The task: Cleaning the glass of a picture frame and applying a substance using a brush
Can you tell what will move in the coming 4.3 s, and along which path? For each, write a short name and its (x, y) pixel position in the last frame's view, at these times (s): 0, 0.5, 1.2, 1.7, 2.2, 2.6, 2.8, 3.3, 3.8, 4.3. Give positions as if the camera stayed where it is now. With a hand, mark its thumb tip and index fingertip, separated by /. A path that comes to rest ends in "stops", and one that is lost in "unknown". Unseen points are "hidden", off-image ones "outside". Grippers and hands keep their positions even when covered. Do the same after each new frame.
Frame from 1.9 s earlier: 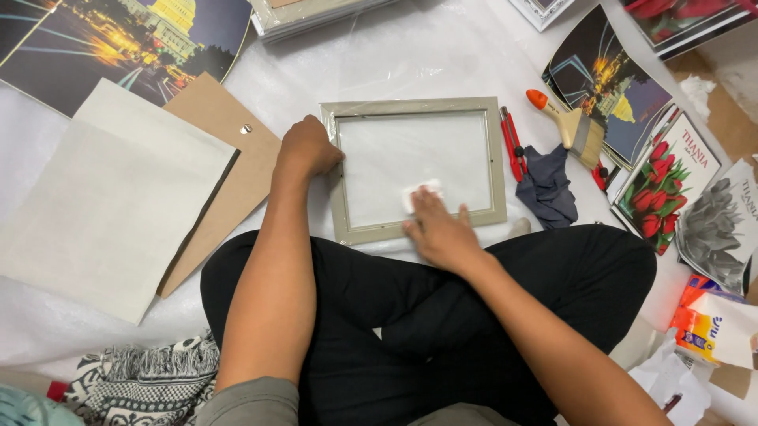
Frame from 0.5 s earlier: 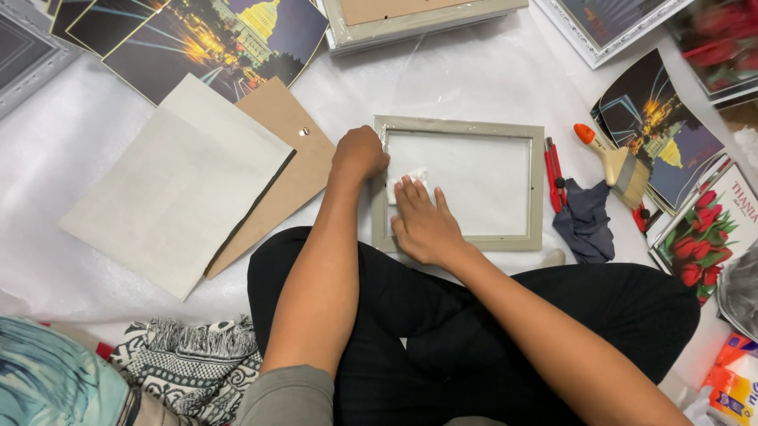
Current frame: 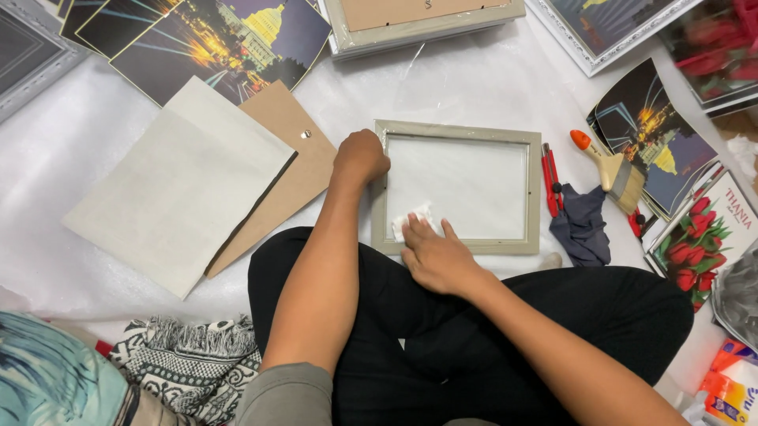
white tissue: (412, 221) (419, 151) (440, 151) (457, 222) (465, 173) (475, 190) (484, 149) (478, 139) (480, 171) (494, 152)
right hand: (407, 251)/(406, 227) (405, 177)/(415, 152) (416, 170)/(434, 152) (434, 252)/(450, 224) (440, 198)/(457, 175) (442, 213)/(465, 191) (453, 168)/(476, 145) (456, 178)/(477, 154) (454, 202)/(473, 179) (469, 178)/(489, 160)

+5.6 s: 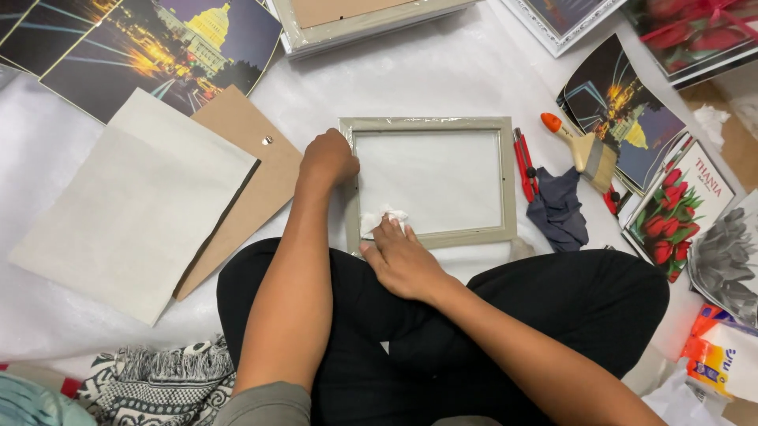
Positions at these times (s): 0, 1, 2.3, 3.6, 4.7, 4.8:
white tissue: (384, 221) (463, 184) (386, 167) (473, 157) (487, 166) (491, 200)
left hand: (350, 162)/(335, 153) (348, 164)/(333, 153) (350, 165)/(333, 154) (465, 167)/(472, 163) (483, 170)/(477, 174) (485, 203)/(484, 203)
right hand: (366, 246)/(376, 226) (441, 201)/(462, 187) (382, 204)/(377, 173) (547, 114)/(535, 99) (578, 95)/(571, 84) (577, 95)/(570, 85)

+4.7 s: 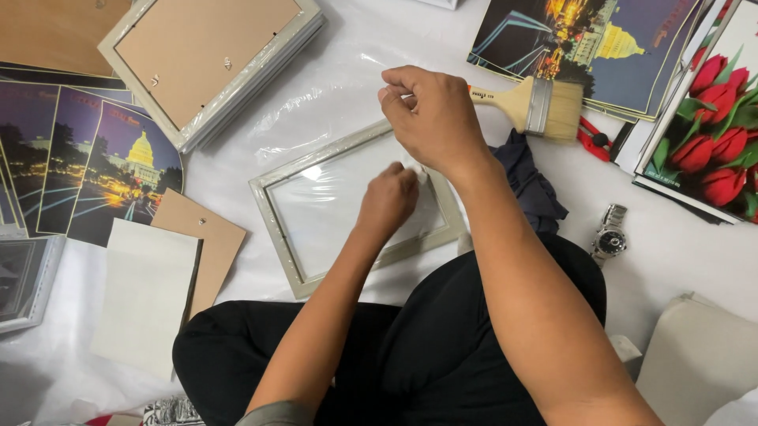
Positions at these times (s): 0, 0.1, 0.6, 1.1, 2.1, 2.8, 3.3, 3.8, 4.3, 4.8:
white tissue: (418, 174) (436, 210) (389, 145) (400, 229) (351, 192) (335, 234) (319, 260) (412, 238) (358, 242) (417, 204)
left hand: (413, 181)/(410, 187) (428, 217)/(430, 215) (388, 158)/(387, 162) (393, 241)/(393, 242) (345, 202)/(350, 200) (325, 240)/(330, 239) (319, 265)/(320, 271) (407, 249)/(402, 247) (356, 247)/(353, 254) (413, 214)/(411, 218)
right hand: (387, 96)/(387, 80) (385, 97)/(385, 81) (385, 102)/(385, 87) (369, 126)/(363, 113) (359, 152)/(359, 136) (353, 162)/(354, 147) (356, 163)/(357, 148) (355, 157)/(360, 142) (357, 157)/(362, 142) (353, 155)/(354, 139)

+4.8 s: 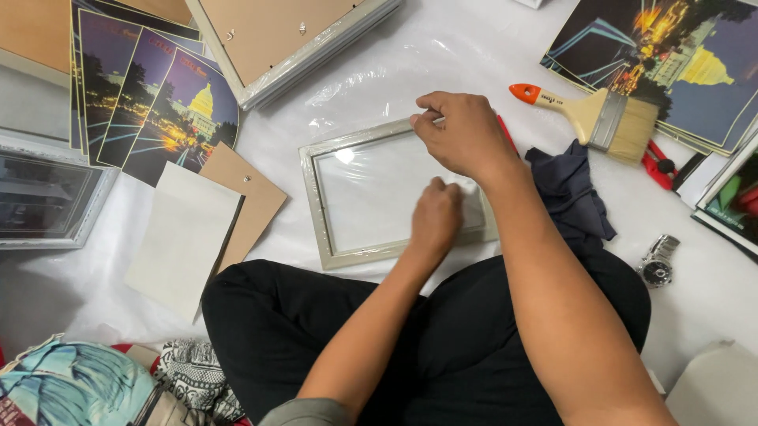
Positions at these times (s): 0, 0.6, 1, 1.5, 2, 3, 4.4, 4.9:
white tissue: (464, 187) (463, 166) (461, 151) (324, 173) (454, 131) (423, 201) (356, 178) (351, 210)
left hand: (458, 197)/(455, 200) (335, 191)/(333, 196) (460, 162)/(456, 170) (320, 176)/(319, 177) (450, 142)/(451, 142) (416, 210)/(418, 207) (351, 182)/(352, 184) (343, 214)/(341, 218)
right hand: (422, 121)/(423, 106) (433, 115)/(430, 99) (451, 92)/(452, 80) (438, 98)/(440, 85) (450, 88)/(452, 75) (447, 95)/(447, 83) (433, 118)/(431, 105) (433, 117)/(431, 103)

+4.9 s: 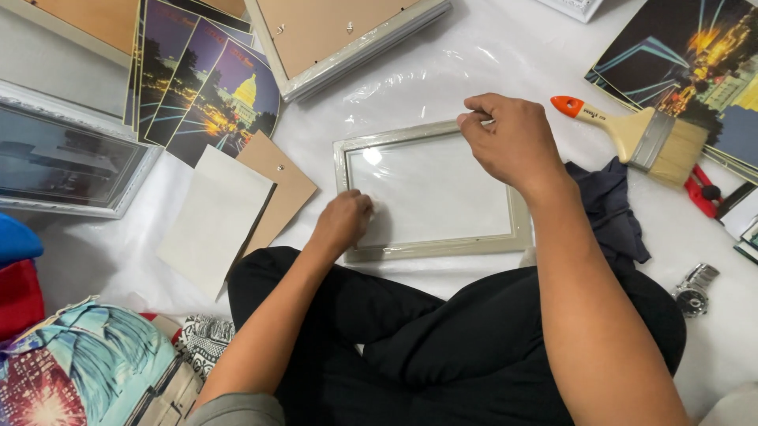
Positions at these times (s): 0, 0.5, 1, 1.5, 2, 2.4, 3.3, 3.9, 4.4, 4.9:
white tissue: (374, 208) (447, 210) (406, 203) (485, 192) (591, 178) stops
wide paintbrush with orange-tipped handle: (637, 135) (637, 135) (637, 135) (637, 135) (664, 145) (583, 92) (424, 203) (518, 211) (471, 208) (397, 221)
left hand: (368, 210)/(366, 214) (441, 217)/(440, 217) (407, 213)/(403, 212) (500, 163)/(495, 172) (628, 124)/(606, 111) (521, 77)/(519, 80) (343, 218)/(326, 219) (362, 222)/(347, 223) stops
right hand: (472, 121)/(471, 108) (479, 112)/(474, 98) (480, 109)/(478, 96) (492, 98)/(485, 85) (537, 70)/(526, 63) (527, 81)/(530, 45) (412, 217)/(408, 205) (492, 223)/(497, 218) (453, 220)/(450, 204) (380, 231)/(378, 215)

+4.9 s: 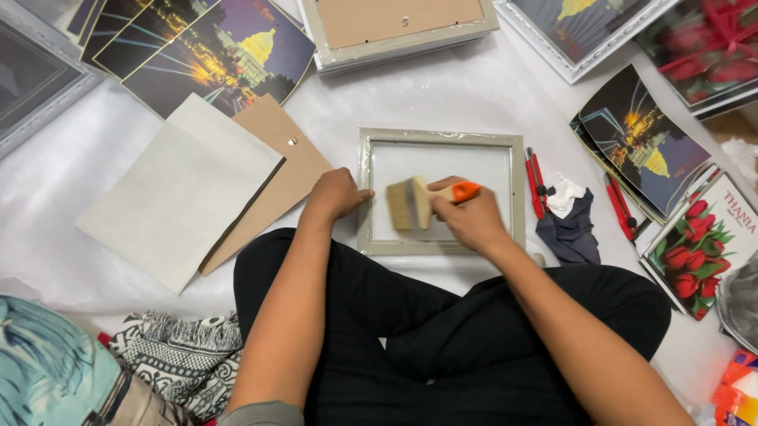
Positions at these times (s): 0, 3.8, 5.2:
wide paintbrush with orange-tipped handle: (426, 200) (436, 208) (414, 141)
right hand: (435, 204)/(427, 188) (450, 223)/(443, 215) (426, 148)/(415, 133)

